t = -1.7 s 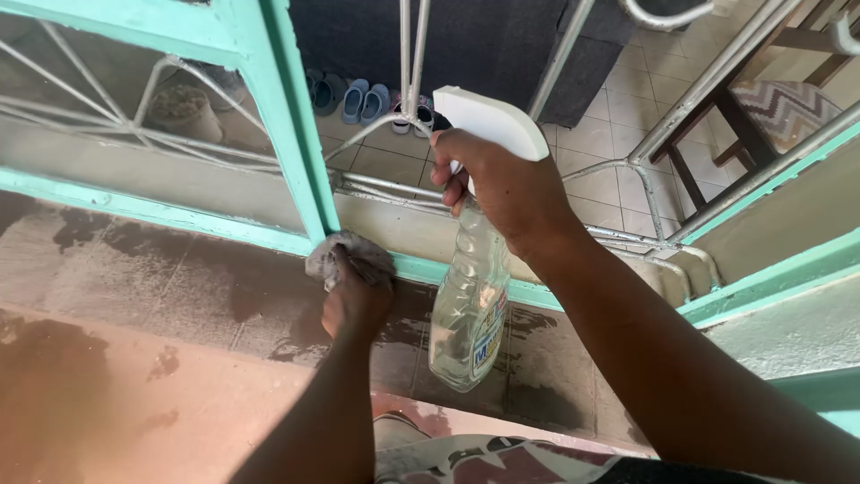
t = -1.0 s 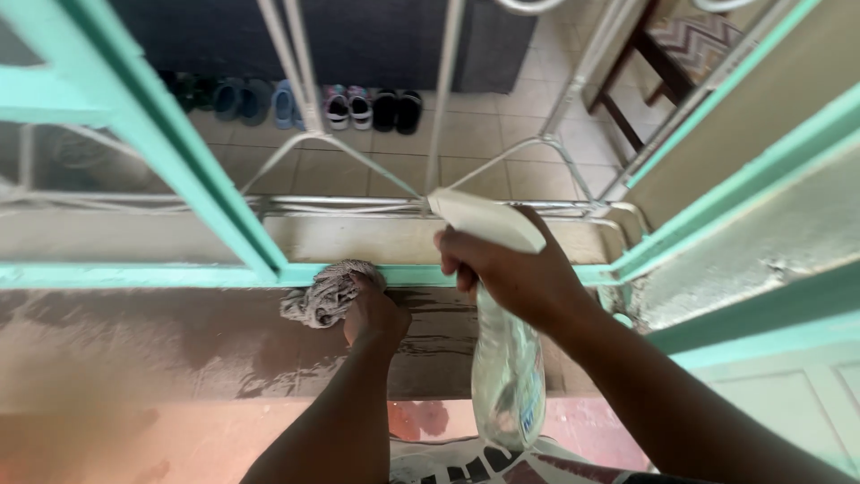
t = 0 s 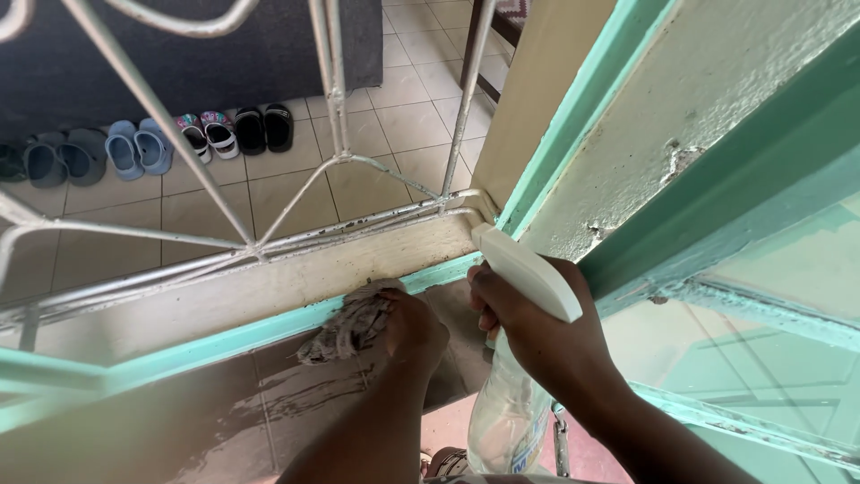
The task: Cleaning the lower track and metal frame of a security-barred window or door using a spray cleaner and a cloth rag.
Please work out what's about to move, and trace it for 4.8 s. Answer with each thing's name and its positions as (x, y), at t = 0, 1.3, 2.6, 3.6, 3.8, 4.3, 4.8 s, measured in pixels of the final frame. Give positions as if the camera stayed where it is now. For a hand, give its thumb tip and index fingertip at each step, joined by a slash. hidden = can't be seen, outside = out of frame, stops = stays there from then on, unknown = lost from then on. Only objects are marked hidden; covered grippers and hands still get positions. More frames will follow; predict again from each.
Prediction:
clear spray bottle with white trigger: (517, 376) (564, 391) (471, 451) (515, 436) (484, 420) (364, 390) (233, 396)
grey cloth rag: (352, 323) (497, 249) (266, 382) outside outside outside outside
left hand: (431, 323)/(377, 292) (509, 299)/(497, 283) (228, 347)/(223, 297) outside outside outside outside
right hand: (479, 281)/(475, 293) (530, 319)/(515, 308) (407, 338)/(399, 342) (397, 366)/(374, 360) (342, 348)/(335, 349) (196, 315)/(229, 322) (48, 333)/(81, 332)

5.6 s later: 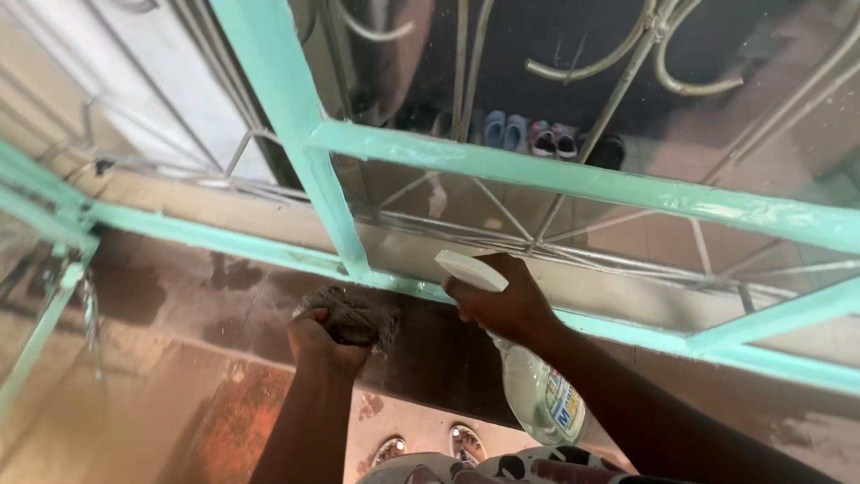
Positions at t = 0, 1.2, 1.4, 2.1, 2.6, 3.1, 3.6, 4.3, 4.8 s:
clear spray bottle with white trigger: (521, 358) (545, 388) (559, 388) (672, 423) (647, 421) (530, 432) (557, 438) (622, 437) (614, 439)
grey cloth rag: (355, 319) (399, 307) (419, 315) (580, 344) (540, 357) (378, 356) (379, 344) (417, 374) (434, 352)
left hand: (326, 309)/(336, 291) (399, 288)/(404, 287) (431, 288)/(432, 287) (597, 337)/(591, 329) (538, 313)/(554, 333) (388, 334)/(381, 340) (386, 316)/(378, 324) (415, 313)/(420, 331) (425, 309)/(441, 308)
right hand: (445, 285)/(452, 289) (541, 283)/(542, 310) (555, 283)/(554, 311) (674, 313)/(662, 331) (661, 305)/(651, 331) (476, 340)/(480, 340) (508, 332)/(516, 347) (579, 331)/(586, 340) (568, 341)/(573, 347)

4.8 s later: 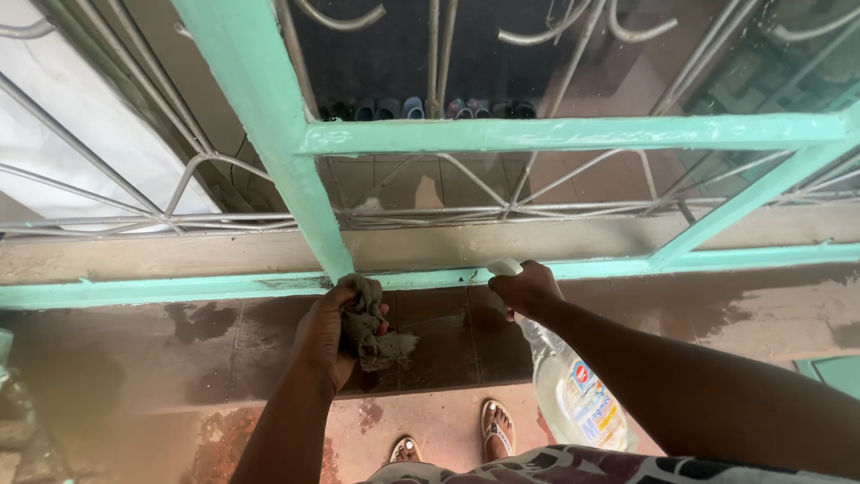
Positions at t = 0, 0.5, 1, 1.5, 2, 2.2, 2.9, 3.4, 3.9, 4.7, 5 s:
clear spray bottle with white trigger: (554, 360) (535, 355) (513, 361) (512, 377) (557, 406) (576, 411) (564, 391) (502, 368) (458, 370) (460, 370) (470, 370)
grey cloth rag: (370, 327) (332, 336) (326, 306) (322, 327) (356, 317) (369, 318) (358, 320) (310, 331) stops
left hand: (350, 287)/(368, 283) (313, 280)/(331, 282) (300, 271)/(315, 272) (293, 302)/(331, 305) (331, 285)/(367, 292) (347, 285)/(381, 293) (333, 290)/(368, 289) (275, 308)/(313, 301) (271, 309)/(305, 301) (282, 309)/(314, 298) (273, 312)/(303, 303)
right hand: (496, 285)/(503, 290) (468, 289)/(474, 287) (457, 293)/(470, 307) (479, 298)/(486, 309) (537, 310)/(539, 333) (565, 316)/(563, 335) (527, 300)/(530, 306) (436, 300)/(444, 289) (384, 299)/(383, 295) (389, 294)/(399, 306) (401, 297)/(406, 296)

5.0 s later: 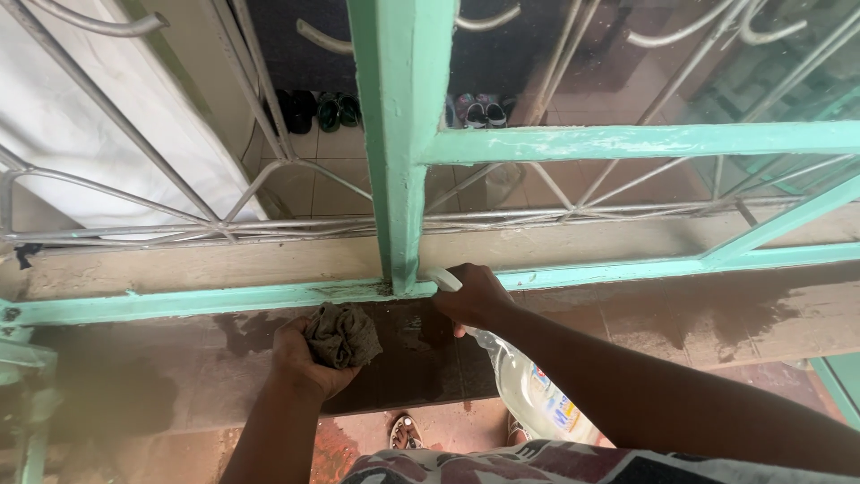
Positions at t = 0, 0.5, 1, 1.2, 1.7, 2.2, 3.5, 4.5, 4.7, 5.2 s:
clear spray bottle with white trigger: (513, 367) (535, 370) (544, 374) (545, 375) (550, 384) (583, 378) (620, 363) (426, 375) (427, 362) (447, 364)
grey cloth rag: (341, 336) (352, 338) (349, 328) (318, 316) (398, 281) (410, 259) (554, 324) (171, 457) (154, 471) (213, 406)
left hand: (308, 319)/(335, 309) (322, 320)/(348, 310) (317, 313)/(343, 300) (296, 314)/(319, 293) (367, 275)/(388, 266) (377, 241)/(404, 230) (566, 286)/(582, 318) (127, 436)/(146, 424) (107, 447)/(120, 456) (187, 376)/(213, 381)
right hand: (441, 298)/(442, 297) (470, 300)/(478, 299) (490, 295)/(504, 313) (503, 294)/(511, 304) (527, 296)/(536, 313) (571, 284)/(571, 302) (610, 267)/(607, 284) (342, 313)/(359, 282) (335, 296)/(336, 284) (367, 313)/(386, 318)

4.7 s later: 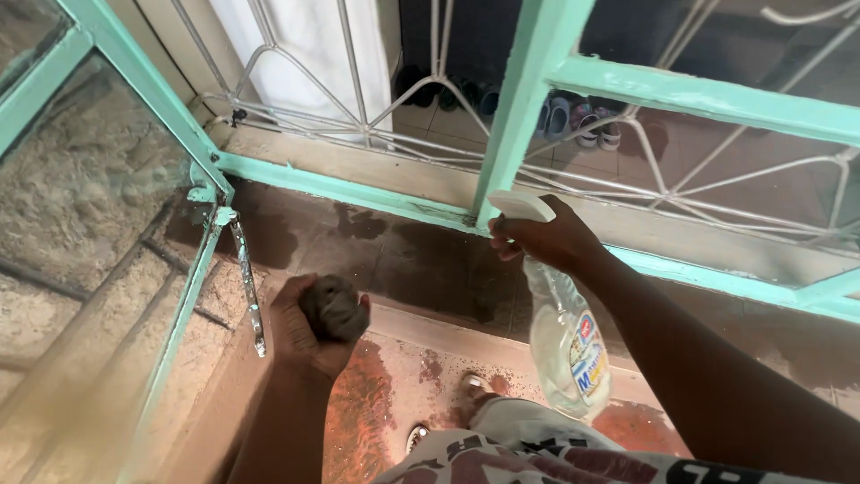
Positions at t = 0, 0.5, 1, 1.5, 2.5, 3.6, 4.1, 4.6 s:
clear spray bottle with white trigger: (556, 307) (559, 327) (533, 310) (498, 302) (521, 301) (525, 291) (535, 278) (522, 263)
grey cloth rag: (335, 308) (372, 286) (372, 254) (374, 232) (421, 223) (467, 249) (505, 186) hidden
left hand: (313, 278)/(319, 287) (362, 255)/(375, 268) (369, 220)/(376, 229) (366, 207)/(380, 216) (438, 229)/(425, 220) (459, 250)/(466, 235) (500, 183)/(505, 169) outside
right hand: (498, 225)/(495, 221) (500, 260)/(512, 272) (477, 246)/(485, 250) (450, 235)/(465, 256) (505, 234)/(506, 250) (506, 229)/(509, 246) (538, 210)/(546, 223) (548, 193)/(543, 207)

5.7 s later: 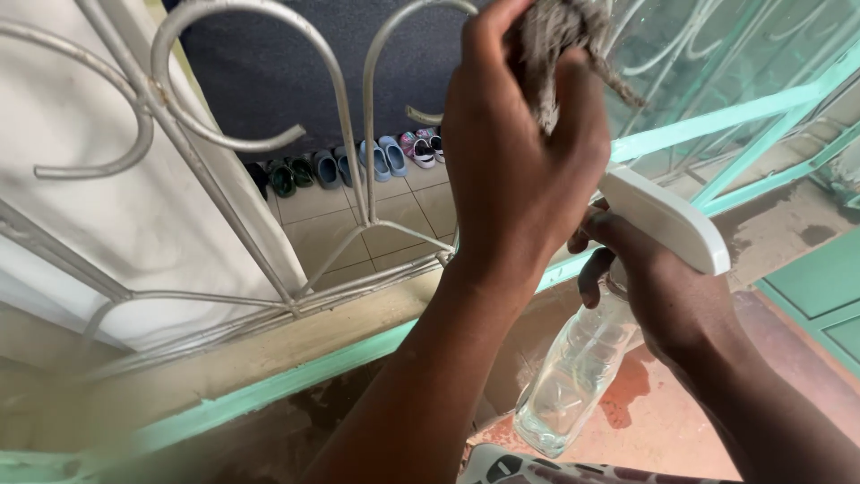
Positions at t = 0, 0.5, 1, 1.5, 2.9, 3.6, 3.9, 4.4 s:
clear spray bottle with white trigger: (605, 320) (612, 293) (583, 296) (575, 302) (573, 313) (553, 390) (538, 405) (544, 407)
grey cloth rag: (562, 47) (513, 161) (475, 236) (476, 251) (446, 325) (403, 370) (399, 379) (414, 371)
left hand: (585, 71)/(547, 21) (524, 188)/(483, 141) (483, 254)/(451, 213) (485, 284)/(458, 240) (465, 357)/(444, 312) (393, 357)/(376, 355) (382, 342)/(380, 364) (396, 331)/(393, 358)
right hand: (595, 224)/(582, 230) (606, 194)/(595, 201) (572, 208)/(562, 212) (565, 217)/(557, 212) (553, 239)/(548, 244) (487, 342)/(486, 334) (475, 351)/(484, 359) (481, 341)/(496, 358)

